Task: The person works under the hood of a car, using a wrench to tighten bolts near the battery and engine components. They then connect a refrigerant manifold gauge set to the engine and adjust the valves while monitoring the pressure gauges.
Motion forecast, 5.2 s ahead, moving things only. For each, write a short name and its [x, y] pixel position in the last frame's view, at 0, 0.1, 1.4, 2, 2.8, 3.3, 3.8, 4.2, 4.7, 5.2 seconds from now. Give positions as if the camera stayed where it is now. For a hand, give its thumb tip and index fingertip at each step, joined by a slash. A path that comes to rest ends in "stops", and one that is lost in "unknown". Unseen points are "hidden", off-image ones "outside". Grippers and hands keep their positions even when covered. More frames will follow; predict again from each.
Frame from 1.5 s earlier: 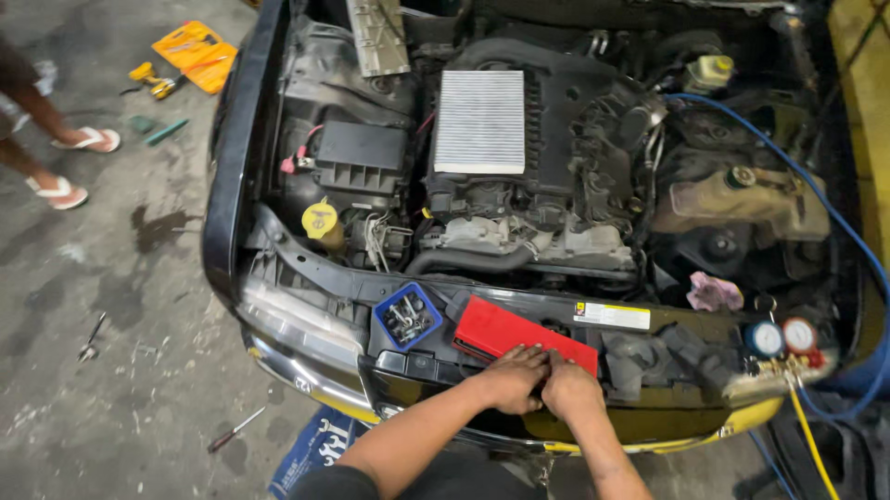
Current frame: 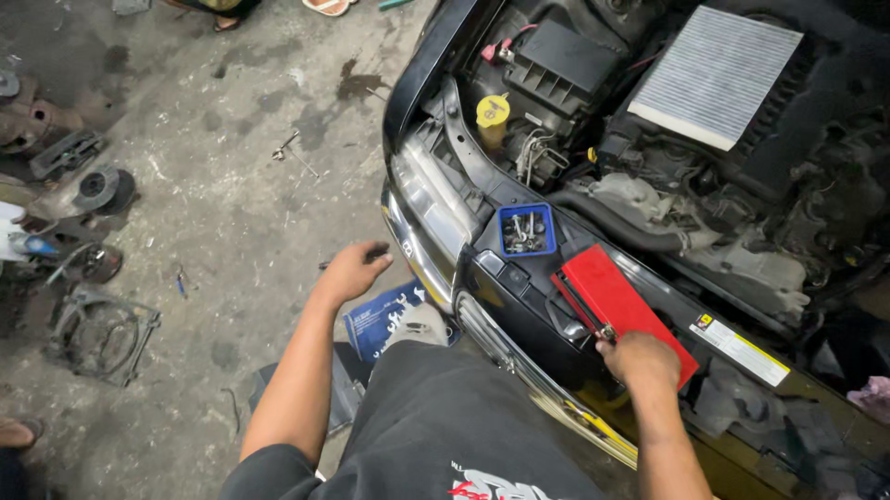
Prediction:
red metal tool case: [622, 314] [621, 314] [603, 257] stops
small dark socket: [375, 253] [379, 245] [244, 129] [250, 49] outside outside outside outside outside [436, 84]
left hand: [390, 257]/[387, 245] [392, 252]/[390, 241] [248, 132]/[257, 129] [259, 51]/[266, 50] outside outside outside outside outside [507, 62]/[523, 61]
right hand: [599, 346]/[626, 352] [598, 349]/[626, 354] [412, 177]/[453, 160] [423, 42]/[463, 24] [446, 65]/[488, 67] [445, 56]/[481, 70] [465, 78]/[479, 99] [455, 55]/[468, 76] [456, 47]/[471, 74] [381, 122]/[389, 142]

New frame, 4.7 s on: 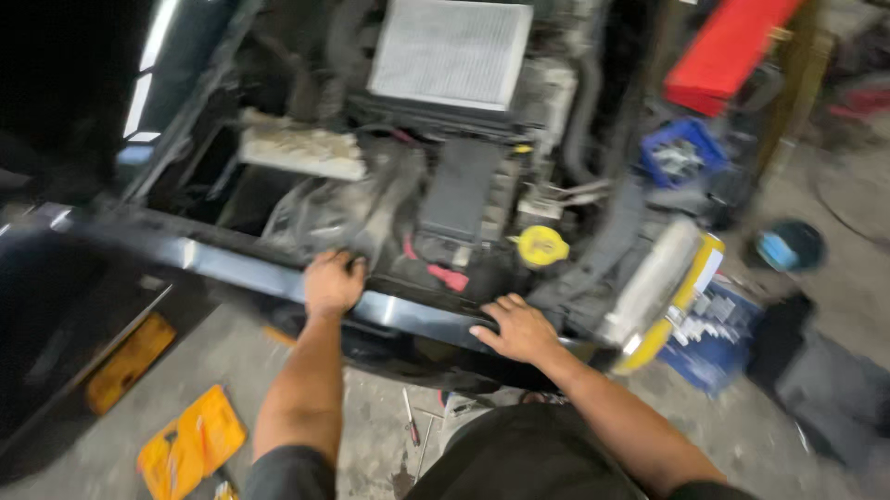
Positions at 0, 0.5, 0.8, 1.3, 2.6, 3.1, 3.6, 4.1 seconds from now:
small dark socket: [352, 264] [518, 343] [632, 397] outside outside outside hidden hidden
left hand: [358, 262]/[350, 258] [443, 285]/[429, 272] [583, 333]/[580, 309] outside outside outside unknown
right hand: [473, 334]/[484, 309] [630, 370]/[646, 349] outside outside outside outside outside unknown

